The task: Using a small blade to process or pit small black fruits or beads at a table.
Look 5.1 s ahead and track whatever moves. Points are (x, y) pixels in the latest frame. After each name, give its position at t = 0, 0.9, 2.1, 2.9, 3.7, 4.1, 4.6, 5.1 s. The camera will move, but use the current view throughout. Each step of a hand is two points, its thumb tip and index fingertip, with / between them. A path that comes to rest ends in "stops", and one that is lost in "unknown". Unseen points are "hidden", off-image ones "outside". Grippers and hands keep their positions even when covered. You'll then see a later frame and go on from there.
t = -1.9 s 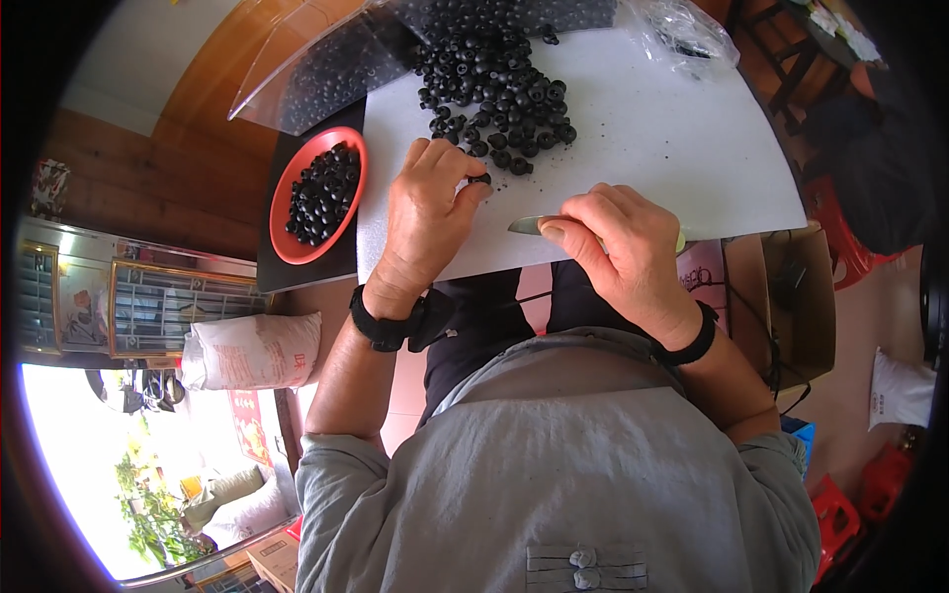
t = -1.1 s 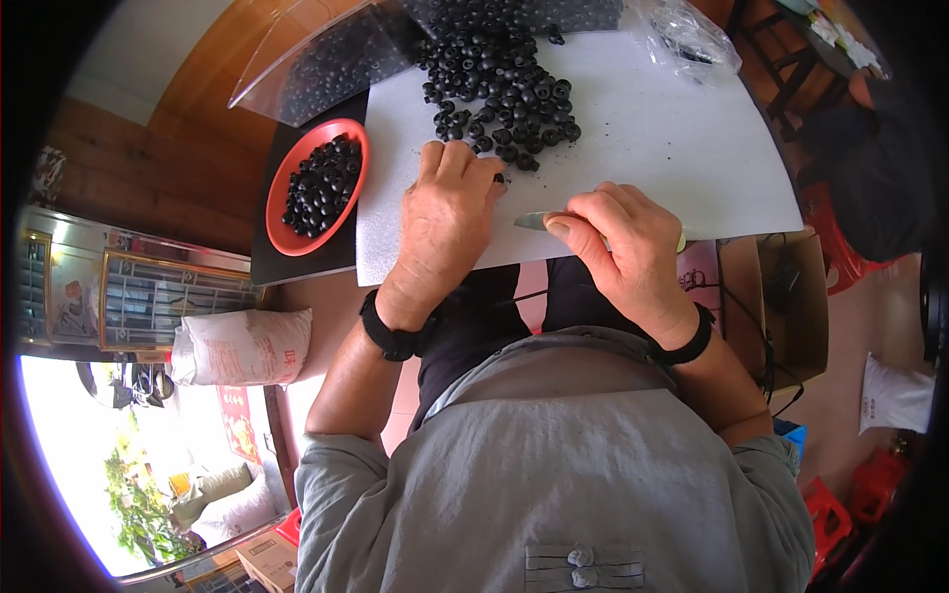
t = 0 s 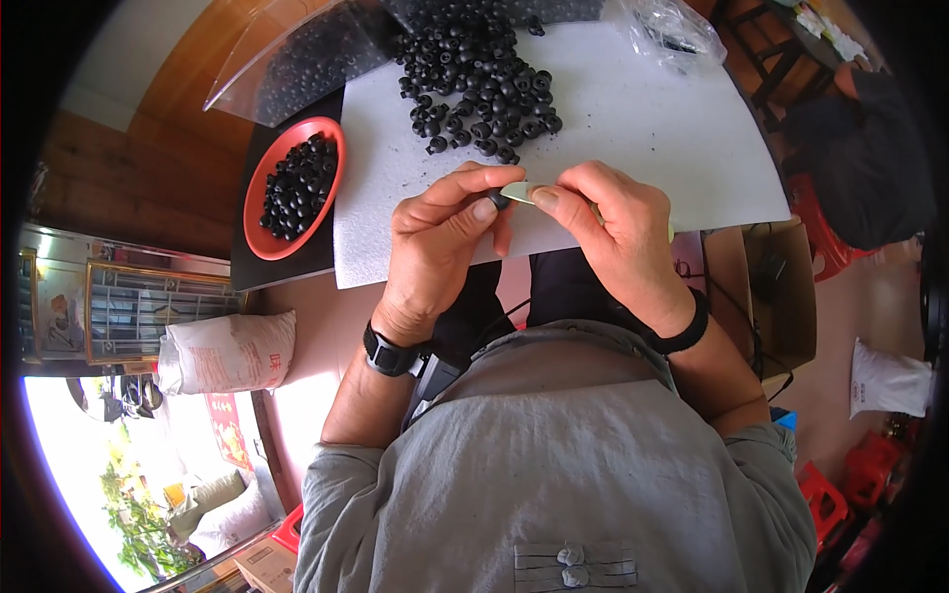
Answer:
small knife with pale green handle: (523, 191) (520, 193) (525, 194) (590, 144) (621, 130) (620, 135) (618, 141) (609, 137)
left hand: (490, 203)/(510, 171) (492, 203)/(514, 177) (493, 203)/(517, 176) (293, 177)/(295, 156) (398, 194)/(405, 175) (401, 203)/(409, 186) (413, 207)/(418, 192) (401, 203)/(406, 185)
right hand: (536, 191)/(568, 201) (534, 195)/(567, 206) (540, 194)/(570, 203) (608, 151)/(632, 166) (630, 133)/(650, 146) (631, 138)/(649, 147) (632, 144)/(651, 154) (623, 139)/(646, 155)

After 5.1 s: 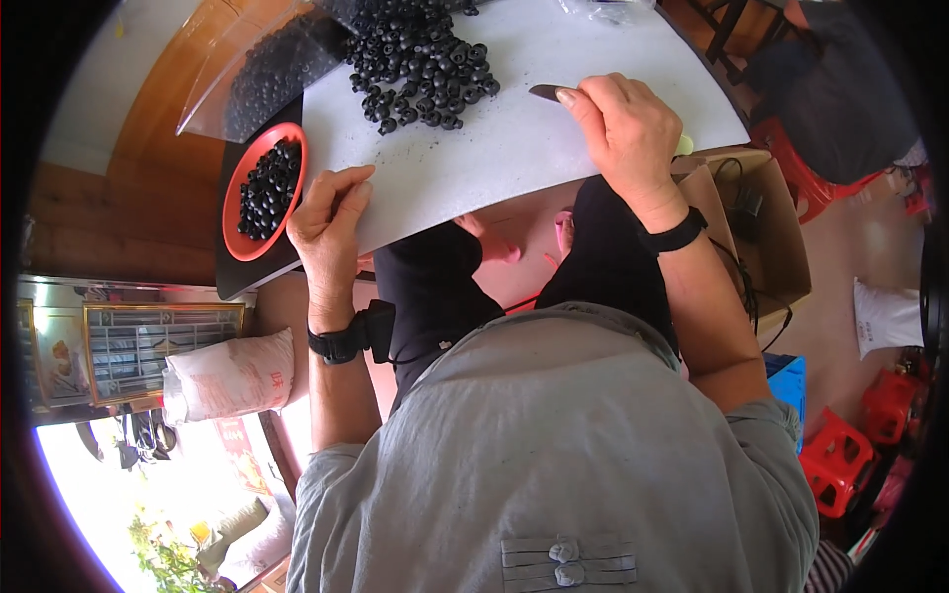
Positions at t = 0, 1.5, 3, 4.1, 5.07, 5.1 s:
small knife with pale green handle: (549, 92) (553, 106) (482, 111) (457, 136) stops
small black olive-like fruit: hidden hidden (408, 129) (438, 146) stops
left hand: (362, 189)/(365, 172) (448, 136)/(445, 129) (408, 138)/(417, 115) (434, 152)/(449, 121) stops
right hand: (563, 90)/(589, 102) (568, 107)/(590, 109) (496, 109)/(505, 103) (466, 131)/(506, 140) (472, 132)/(512, 133) (474, 132)/(512, 131)

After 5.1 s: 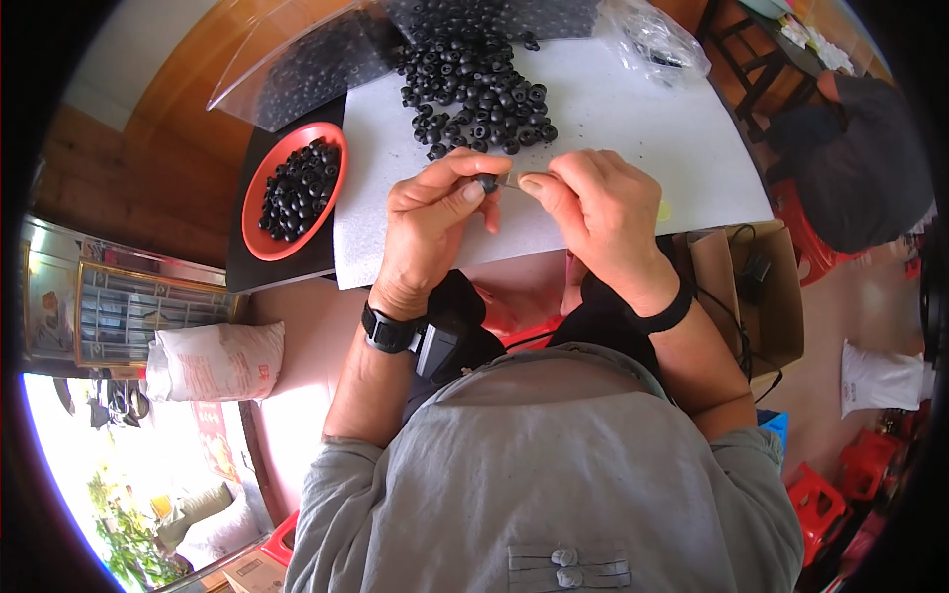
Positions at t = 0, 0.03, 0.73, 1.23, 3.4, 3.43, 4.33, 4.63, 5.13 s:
small knife with pale green handle: (512, 181) (512, 179) (510, 175) (514, 177) (508, 167) (507, 169) (537, 168) (533, 173) (535, 185)
small black olive-like fruit: (437, 151) (437, 151) (437, 151) (437, 151) (437, 151) (437, 151) (437, 151) (434, 147) (442, 181)
left hand: (482, 185)/(502, 162) (481, 185)/(501, 161) (482, 186)/(502, 160) (486, 187)/(510, 163) (484, 181)/(503, 158) (484, 181)/(503, 158) (377, 174)/(377, 153) (428, 161)/(432, 144) (440, 187)/(443, 174)
right hand: (526, 175)/(562, 182) (527, 175)/(563, 181) (521, 176)/(557, 179) (525, 178)/(562, 184) (520, 168)/(557, 180) (519, 169)/(556, 181) (548, 168)/(586, 181) (544, 173)/(584, 185) (552, 187)/(575, 191)

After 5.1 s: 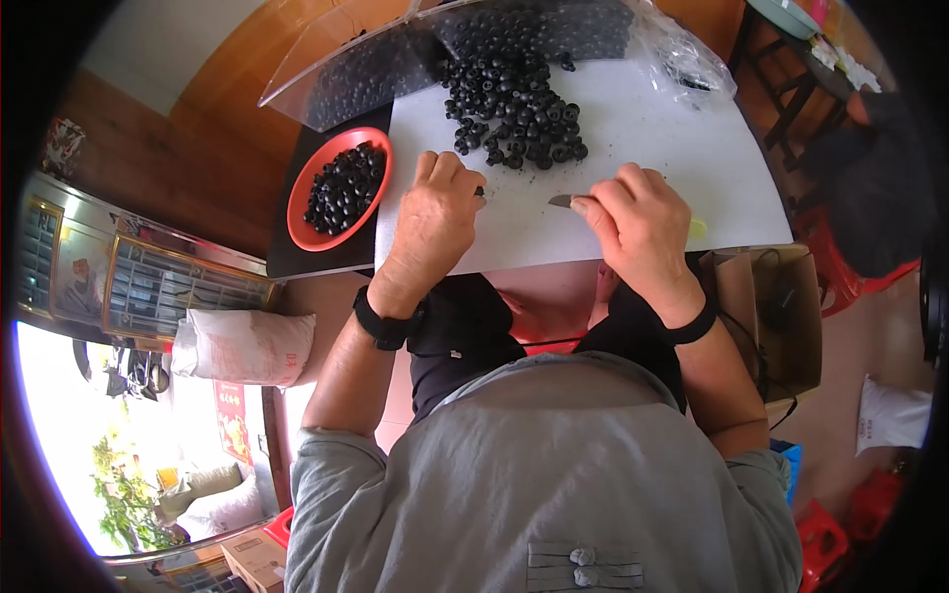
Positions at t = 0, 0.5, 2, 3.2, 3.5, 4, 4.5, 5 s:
small knife with pale green handle: (565, 200) (565, 176) (547, 189) (542, 218) (549, 192) (545, 199) (548, 198) (549, 180)
small black olive-like fruit: (479, 191) (507, 190) (533, 193) (534, 201) (534, 198) (532, 198) hidden hidden
left hand: (477, 197)/(481, 185) (506, 198)/(518, 179) (520, 197)/(537, 176) (525, 201)/(545, 183) (523, 199)/(542, 181) (522, 198)/(541, 182) (345, 172)/(347, 152) (451, 406)/(450, 408)
right hand: (580, 202)/(602, 208) (581, 182)/(594, 180) (557, 192)/(591, 203) (549, 219)/(590, 218) (556, 198)/(595, 202) (550, 208)/(591, 213) (560, 201)/(585, 203) (563, 184)/(581, 183)

